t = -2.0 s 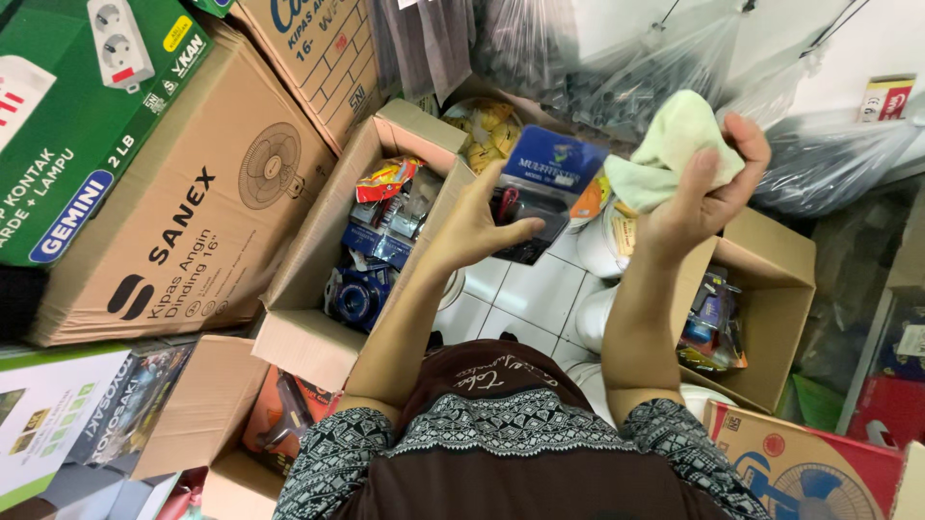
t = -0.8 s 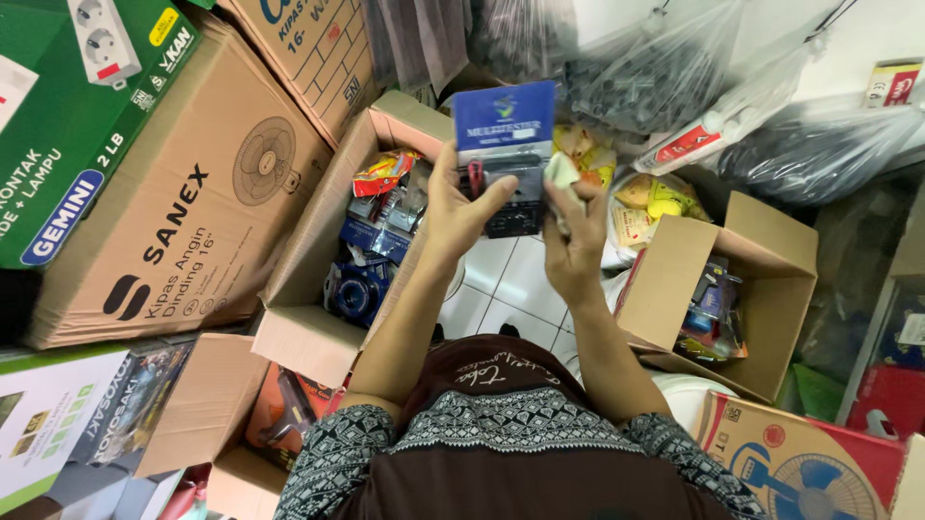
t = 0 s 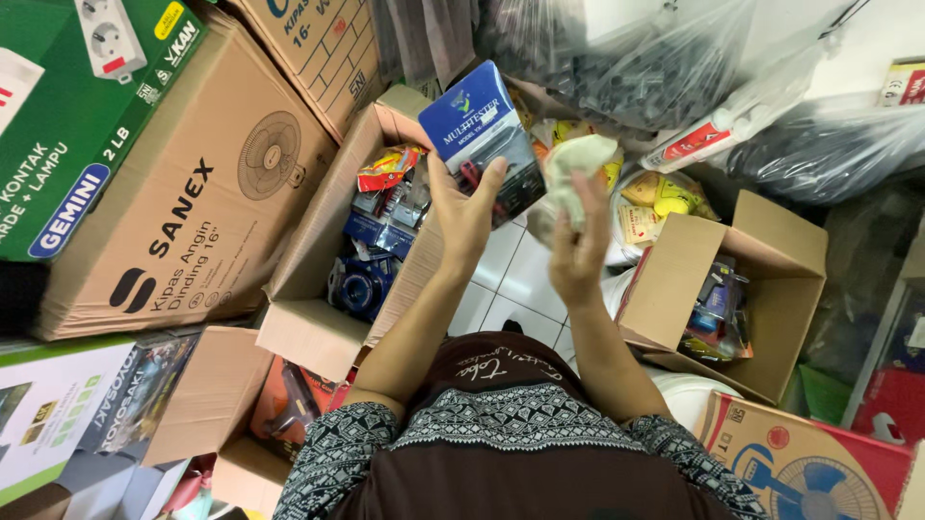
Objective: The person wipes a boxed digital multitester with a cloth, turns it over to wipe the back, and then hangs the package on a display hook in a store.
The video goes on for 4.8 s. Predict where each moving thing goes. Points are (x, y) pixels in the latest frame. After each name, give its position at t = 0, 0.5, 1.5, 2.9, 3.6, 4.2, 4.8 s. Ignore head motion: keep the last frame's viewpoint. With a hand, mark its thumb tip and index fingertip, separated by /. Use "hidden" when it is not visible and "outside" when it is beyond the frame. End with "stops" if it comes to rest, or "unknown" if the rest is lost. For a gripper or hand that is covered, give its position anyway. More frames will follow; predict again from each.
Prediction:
pale green cloth: (572, 173) (532, 203) (669, 161) outside outside outside outside
blue multitester package: (484, 144) (484, 173) (636, 104) outside outside outside outside
left hand: (499, 160)/(470, 139) (490, 176)/(525, 167) (618, 175)/(585, 113) outside outside outside outside
right hand: (558, 209)/(566, 177) (532, 236)/(529, 224) (634, 172)/(680, 127) outside outside outside outside

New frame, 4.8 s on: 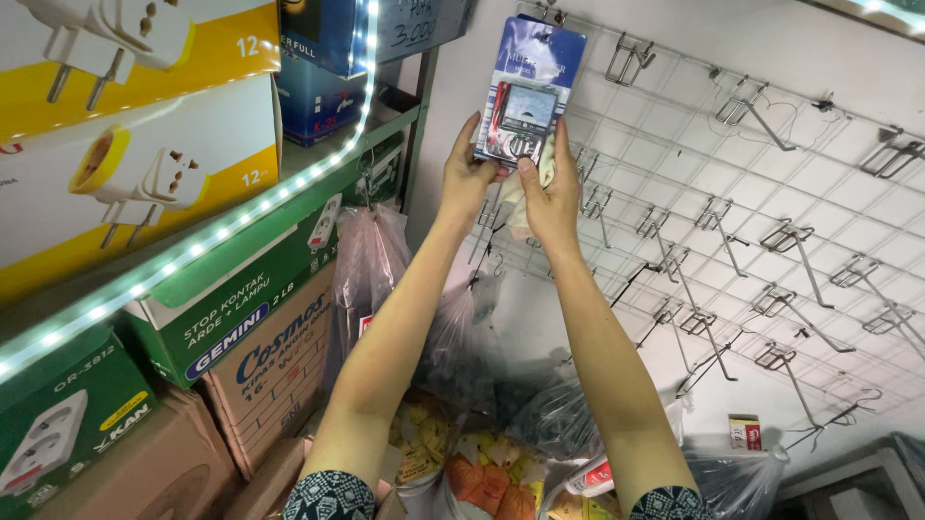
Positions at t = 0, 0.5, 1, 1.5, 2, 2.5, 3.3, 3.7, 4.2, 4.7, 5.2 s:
pale green cloth: (525, 188) (520, 206) (515, 200) (514, 195) (499, 298) (447, 393) outside outside outside outside outside
blue multitester package: (528, 95) (515, 91) (517, 95) (516, 87) (496, 109) (496, 109) hidden hidden hidden hidden hidden
left hand: (494, 166)/(476, 118) (481, 156)/(479, 146) (482, 157)/(480, 146) (478, 147)/(478, 133) (453, 285)/(451, 265) (442, 409)/(438, 374) outside outside outside outside outside
right hand: (521, 162)/(563, 117) (528, 171)/(532, 156) (533, 162)/(526, 158) (531, 158)/(519, 157) (520, 275)/(509, 263) (461, 371)/(449, 357) outside/(407, 508) outside outside outside outside

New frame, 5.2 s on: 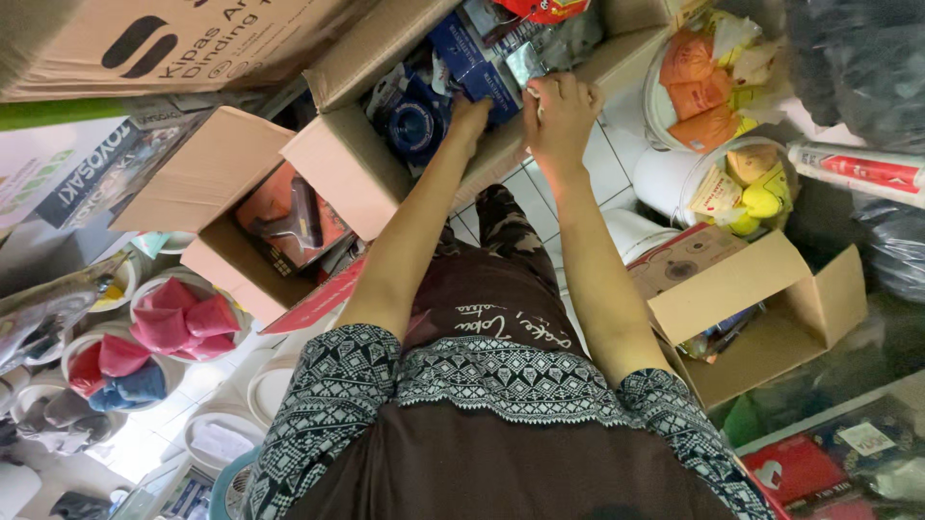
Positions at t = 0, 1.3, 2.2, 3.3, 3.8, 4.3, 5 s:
pale green cloth: (538, 98) (528, 104) (573, 158) (630, 153) (708, 211) (741, 333) outside
blue multitester package: (491, 55) (482, 62) (511, 96) (583, 121) (655, 152) (719, 197) (857, 218)
left hand: (492, 98)/(470, 78) (468, 84)/(461, 83) (486, 114)/(528, 100) (552, 122)/(602, 130) (640, 162)/(674, 178) (700, 190)/(759, 199) (853, 204)/(917, 226)
right hand: (528, 93)/(531, 87) (505, 127)/(517, 53) (562, 152)/(566, 120) (619, 187)/(632, 151) (676, 238)/(706, 210) (761, 335)/(781, 323) (901, 373)/outside

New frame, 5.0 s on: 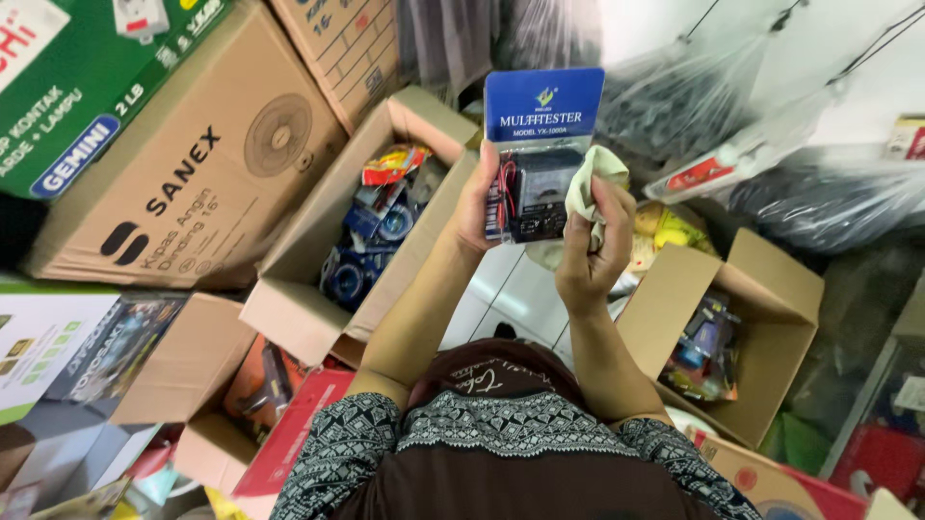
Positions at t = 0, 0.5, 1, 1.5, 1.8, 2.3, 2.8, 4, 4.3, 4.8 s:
pale green cloth: (593, 185) (569, 165) (555, 137) (599, 71) (515, 99) (531, 92) (538, 125) (489, 150) (542, 182) (562, 183)
blue multitester package: (538, 156) (536, 95) (492, 80) (516, 138) (512, 194) (518, 187) (515, 157) (460, 111) (446, 93) (463, 109)
left hand: (482, 139)/(553, 139) (484, 82)/(570, 87) (443, 68)/(530, 63) (472, 125)/(526, 137) (494, 161)/(522, 169) (514, 167)/(530, 192) (495, 157)/(517, 158) (455, 102)/(483, 102) (404, 61)/(460, 59) (417, 74)/(490, 70)
right hand: (580, 212)/(595, 182) (572, 198)/(566, 181) (567, 149)/(564, 119) (584, 109)/(600, 73) (504, 118)/(514, 71) (531, 97)/(536, 91) (542, 144)/(541, 134) (479, 200)/(478, 174) (560, 181)/(560, 164) (577, 184)/(577, 162)

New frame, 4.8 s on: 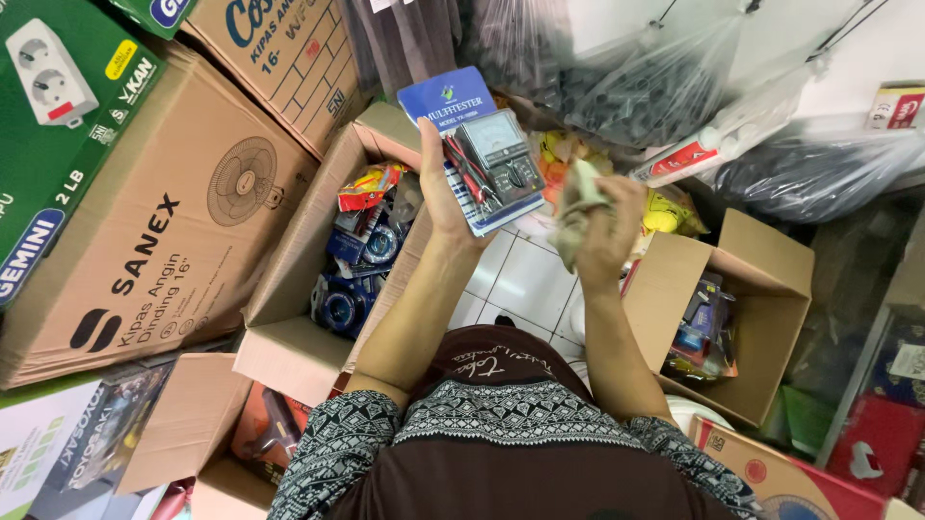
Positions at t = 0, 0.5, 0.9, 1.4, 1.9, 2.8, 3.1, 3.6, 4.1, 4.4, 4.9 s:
pale green cloth: (581, 207) (543, 164) (538, 162) (595, 196) (627, 191) outside outside outside outside outside outside
blue multitester package: (473, 150) (491, 161) (520, 158) (540, 185) (599, 130) outside outside outside outside outside outside
left hand: (420, 122)/(495, 107) (448, 140)/(519, 124) (502, 177)/(539, 154) (528, 198)/(549, 168) (569, 160)/(570, 127) outside outside outside outside unknown
right hand: (597, 205)/(594, 183) (564, 192)/(556, 178) (522, 205)/(529, 173) (621, 175)/(613, 159) (610, 187)/(628, 139) outside outside outside unknown

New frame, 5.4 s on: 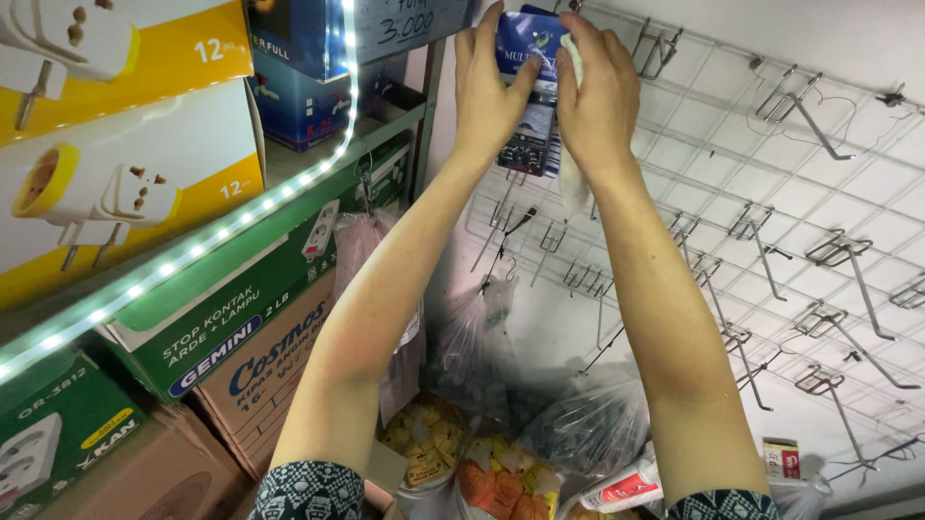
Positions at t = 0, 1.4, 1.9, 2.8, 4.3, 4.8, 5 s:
pale green cloth: (571, 137) (457, 453) outside outside outside outside outside
blue multitester package: (530, 90) (501, 149) hidden hidden hidden hidden hidden
left hand: (533, 65)/(498, 6) (447, 494)/(458, 465) outside outside outside outside outside
right hand: (564, 52)/(566, 15) (460, 428)/(458, 404) outside outside outside outside outside

